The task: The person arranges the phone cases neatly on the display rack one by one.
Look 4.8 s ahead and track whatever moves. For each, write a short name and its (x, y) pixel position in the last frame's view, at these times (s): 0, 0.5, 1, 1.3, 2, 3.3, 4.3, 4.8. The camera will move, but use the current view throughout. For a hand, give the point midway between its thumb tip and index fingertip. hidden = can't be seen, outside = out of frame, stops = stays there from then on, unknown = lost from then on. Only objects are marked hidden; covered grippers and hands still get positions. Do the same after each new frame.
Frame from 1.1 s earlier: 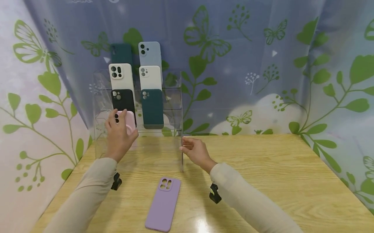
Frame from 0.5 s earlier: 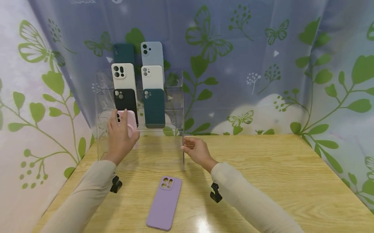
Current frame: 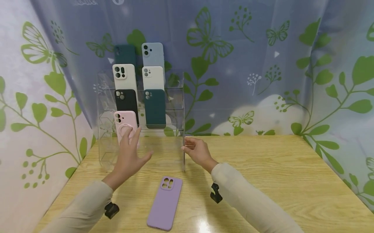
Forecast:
purple phone case: (165, 203) (165, 203) (165, 203) (164, 203) (161, 204) (146, 140) (152, 125) (157, 129)
left hand: (148, 139) (166, 169) (179, 184) (180, 186) (176, 185) (155, 125) (156, 112) (163, 118)

